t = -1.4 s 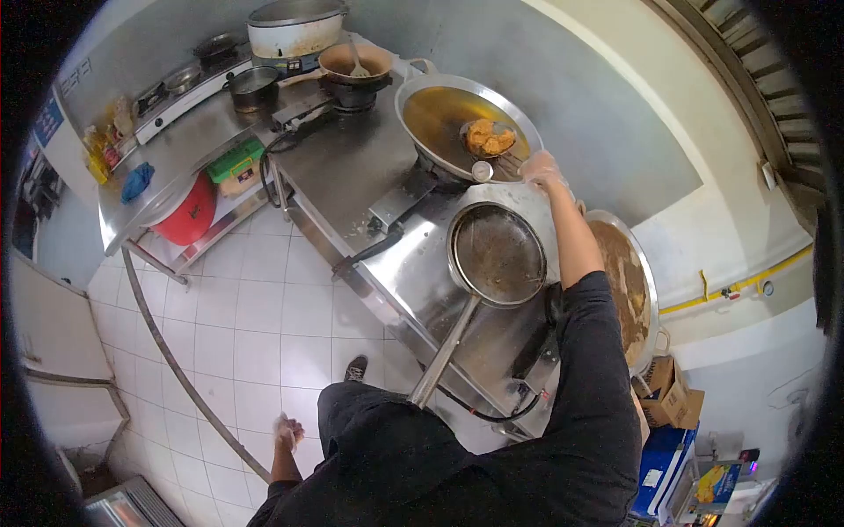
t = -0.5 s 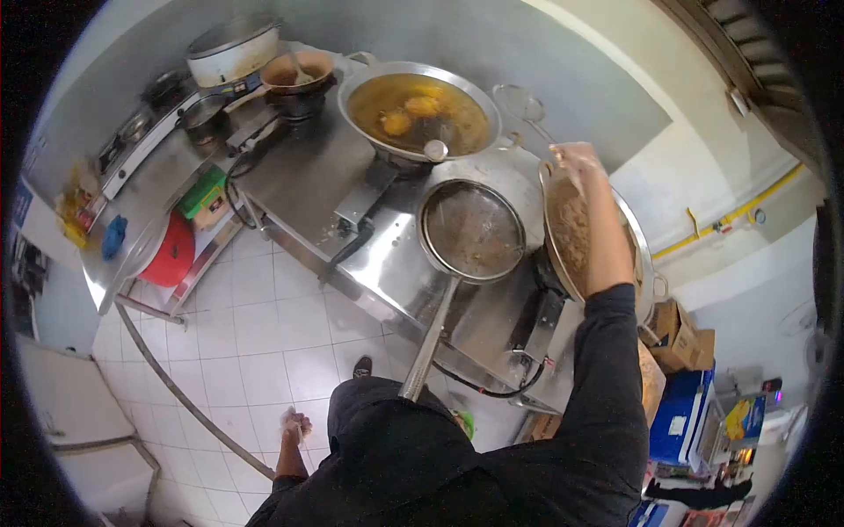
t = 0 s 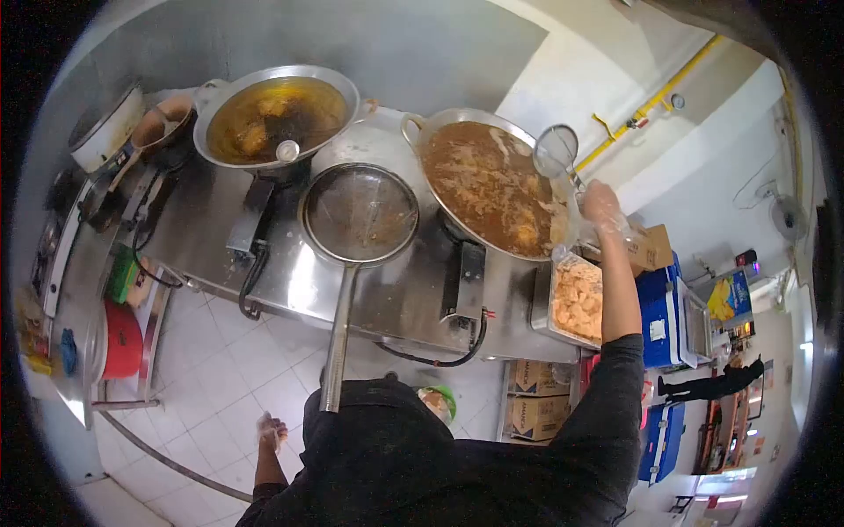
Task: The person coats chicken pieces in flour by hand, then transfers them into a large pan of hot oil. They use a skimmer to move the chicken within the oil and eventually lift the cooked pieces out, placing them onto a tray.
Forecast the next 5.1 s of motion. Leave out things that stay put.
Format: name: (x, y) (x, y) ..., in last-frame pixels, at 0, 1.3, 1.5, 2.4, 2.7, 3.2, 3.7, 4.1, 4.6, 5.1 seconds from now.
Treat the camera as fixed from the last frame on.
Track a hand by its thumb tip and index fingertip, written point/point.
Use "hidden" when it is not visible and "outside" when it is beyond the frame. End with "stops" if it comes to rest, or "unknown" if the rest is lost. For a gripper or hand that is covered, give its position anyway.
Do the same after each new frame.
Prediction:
small wire mesh skimmer: (558, 155) (480, 172) (482, 164) (489, 169) (468, 131) (314, 88) (262, 126) (271, 109) (332, 70) (565, 170)
bunch of three fried chicken pieces: hidden (463, 149) (473, 143) (493, 154) (471, 114) (336, 76) (296, 110) (285, 115) (273, 118) (273, 118)
left hand: (263, 411)/(271, 423) (272, 428)/(286, 440) (270, 428)/(285, 439) (265, 410)/(278, 420) (266, 421)/(279, 431) (266, 445)/(280, 454) (281, 468)/(292, 475) (271, 459)/(283, 466) (272, 453)/(285, 460) (272, 419)/(280, 433)
right hand: (587, 193)/(590, 195) (529, 202)/(528, 208) (519, 196)/(516, 198) (545, 214)/(543, 214) (529, 178)/(532, 181) (379, 109)/(388, 115) (325, 117)/(335, 114) (314, 109)/(317, 109) (382, 91)/(392, 88) (613, 204)/(617, 205)

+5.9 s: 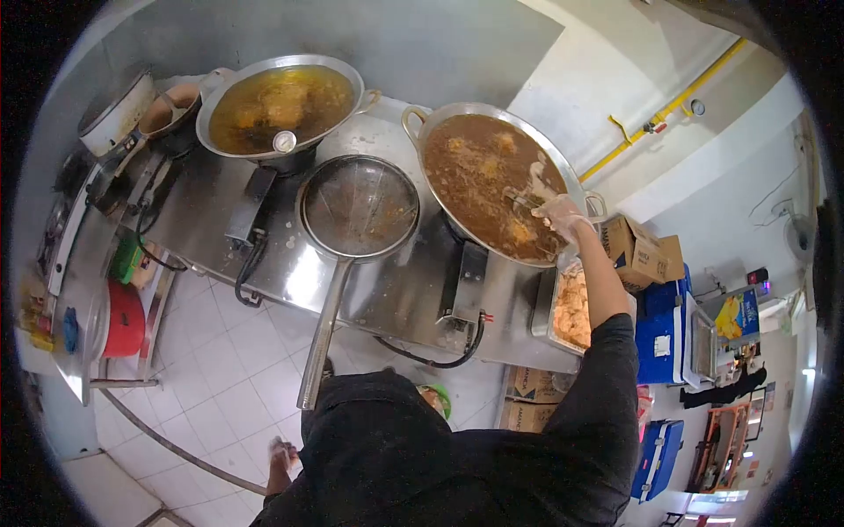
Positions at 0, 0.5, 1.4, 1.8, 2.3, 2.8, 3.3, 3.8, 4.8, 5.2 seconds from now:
small wire mesh skimmer: (509, 192) (478, 158) (459, 127) (326, 86) (301, 100) (319, 50) (577, 168) (540, 202) (469, 161) (480, 159)
golden fried chicken piece: (475, 157) (453, 141) (442, 110) (328, 75) (306, 104) (290, 113) (290, 113) (290, 113) hidden hidden
large fried chicken piece: hidden hidden hidden hidden hidden hidden (540, 190) (539, 187) (463, 146) (477, 144)
left hand: (276, 433)/(285, 444) (265, 409)/(279, 419) (259, 411)/(271, 420) (256, 428)/(266, 437) (266, 452)/(275, 460) (255, 438)/(265, 446) (258, 405)/(265, 417) (261, 396)/(271, 409) (260, 411)/(268, 423) (261, 411)/(268, 423)
right hand: (540, 216)/(541, 214) (527, 201)/(528, 202) (524, 177)/(527, 180) (400, 111)/(406, 116) (346, 104)/(353, 100) (378, 87)/(380, 86) (613, 201)/(614, 199) (567, 235)/(574, 234) (523, 211)/(523, 213) (539, 210)/(539, 211)

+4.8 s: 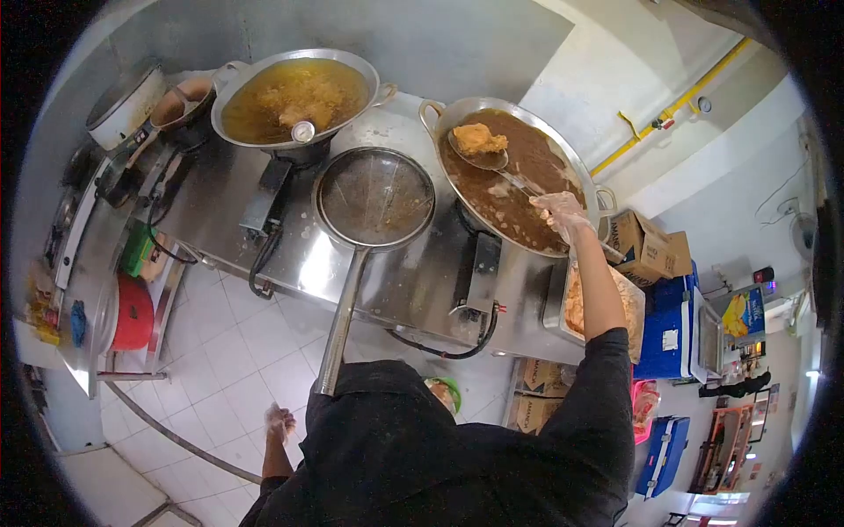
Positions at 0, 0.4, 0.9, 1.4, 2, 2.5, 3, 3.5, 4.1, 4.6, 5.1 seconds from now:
small wire mesh skimmer: (485, 153) (497, 151) (385, 75) (239, 118) (238, 90) (485, 79) (557, 197) (490, 169) (496, 155) (417, 78) (308, 85)
large fried chicken piece: (479, 138) (492, 137) (394, 61) (261, 103) stops
small fried chicken piece: (526, 206) (526, 206) (526, 206) (526, 206) (526, 206) (526, 206) (526, 206) (468, 156) (481, 144) (388, 67) (287, 84)
left hand: (272, 402)/(281, 414) (273, 402)/(280, 414) (269, 408)/(283, 417) (270, 447)/(281, 456) (273, 446)/(285, 453) (266, 418)/(277, 431) (268, 369)/(278, 383) (281, 416)/(288, 428) (272, 393)/(278, 405) (268, 409)/(276, 420) (261, 428)/(272, 436)
right hand: (538, 201)/(538, 204) (554, 200)/(554, 201) (463, 108)/(470, 114) (289, 113)/(298, 114) (273, 100)/(276, 99) (547, 111)/(551, 107) (578, 220)/(582, 219) (538, 216)/(541, 217) (555, 212)/(556, 215) (487, 120)/(490, 125) (362, 100)/(373, 97)

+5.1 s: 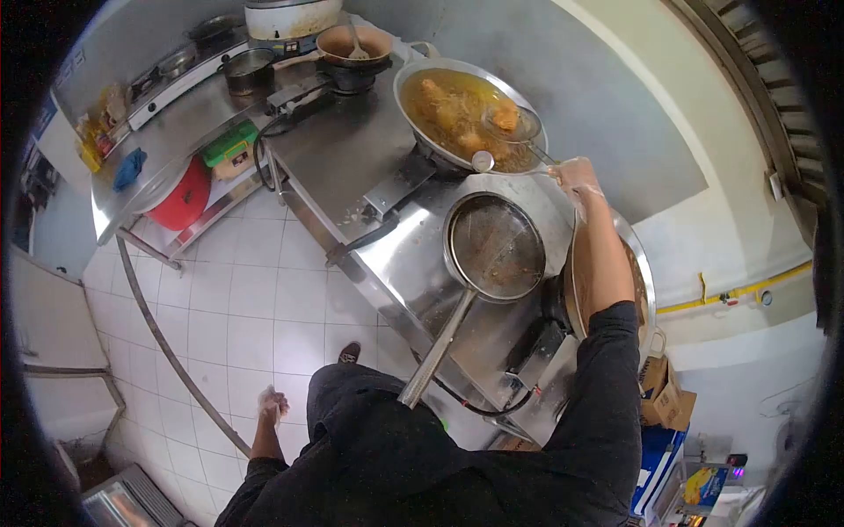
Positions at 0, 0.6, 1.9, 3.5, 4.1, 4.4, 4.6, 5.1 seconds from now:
small wire mesh skimmer: (514, 126) (514, 119) (529, 254) (514, 254) (515, 249) (591, 245) (658, 283) (644, 324)
small fried chicken piece: (505, 117) (489, 138) hidden hidden hidden hidden hidden hidden
left hand: (269, 384)/(277, 397) (273, 375)/(282, 389) (369, 219)/(366, 224) (370, 221)/(364, 226) (352, 220)/(354, 219) (319, 269)/(317, 274) (306, 319)/(305, 325) (306, 382)/(303, 384)
right hand: (551, 173)/(559, 175) (553, 175)/(553, 178) (519, 330)/(516, 332) (503, 334)/(502, 335) (509, 330)/(507, 333) (587, 346)/(580, 348) (648, 360)/(645, 361) (646, 355)/(646, 356)

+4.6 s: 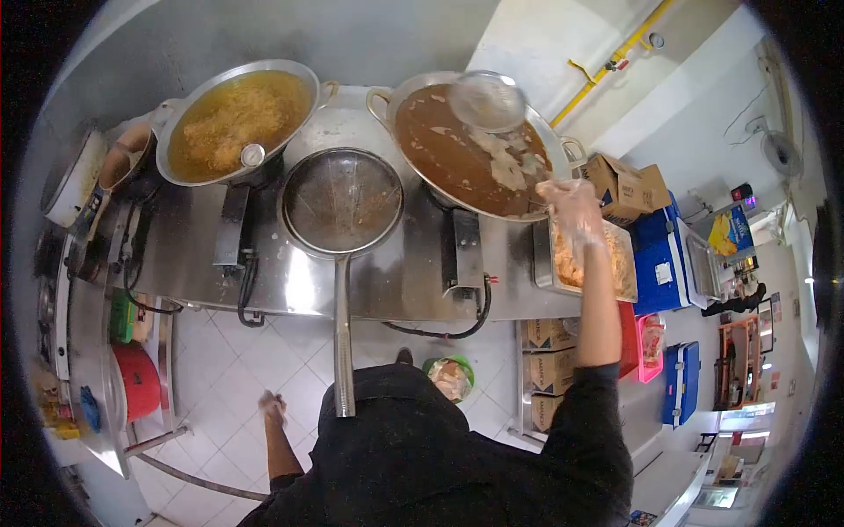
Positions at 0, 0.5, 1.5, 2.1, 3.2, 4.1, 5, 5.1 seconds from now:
small wire mesh skimmer: (492, 107) (532, 149) (432, 128) (347, 184) (538, 133) (437, 131) (547, 151) (537, 155)
left hand: (265, 390)/(269, 394) (313, 432)/(312, 435) (306, 427)/(305, 430) (305, 425)/(303, 428) (306, 418)/(308, 422) (309, 427)/(308, 429) stops
right hand: (548, 191)/(549, 192) (559, 176)/(561, 177) (503, 177)/(505, 180) (415, 256)/(419, 252) (562, 170)/(564, 170) (501, 175)/(500, 175) (596, 183)/(598, 182) (586, 186)/(591, 184)

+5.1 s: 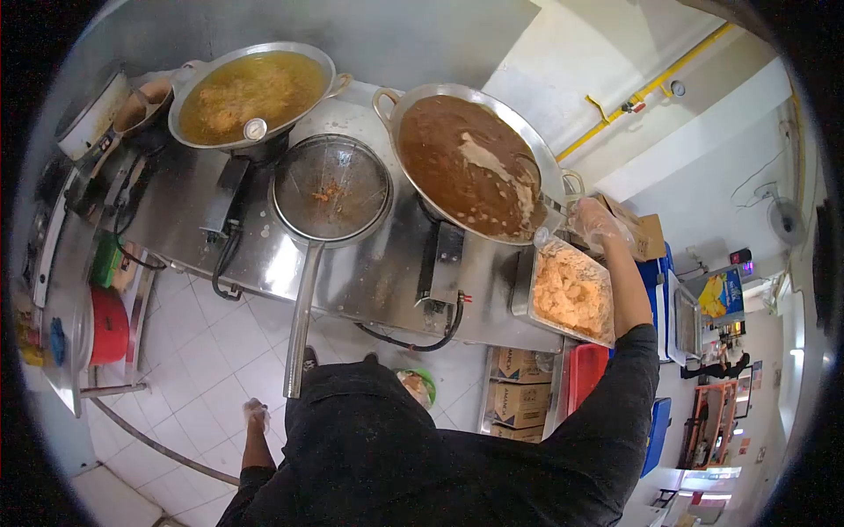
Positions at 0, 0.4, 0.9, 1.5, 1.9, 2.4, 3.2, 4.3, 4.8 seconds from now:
small wire mesh skimmer: (530, 179) (486, 190) (437, 170) (365, 147) (338, 175) (337, 183) (463, 123) (530, 177) (470, 163)
left hand: (263, 407)/(257, 407) (263, 415)/(261, 415) (255, 414)/(251, 413) (249, 410)/(248, 412) (251, 416)/(250, 418) (254, 407)/(252, 408) (272, 402)/(266, 401) (303, 349)/(297, 348) (277, 369)/(271, 369)
right hand: (576, 218)/(581, 217) (547, 223)/(548, 216) (520, 224)/(521, 222) (410, 255)/(416, 254) (376, 273)/(380, 268) (373, 268)/(377, 272) (541, 201)/(535, 206) (536, 217)/(535, 219) (513, 223)/(501, 211)

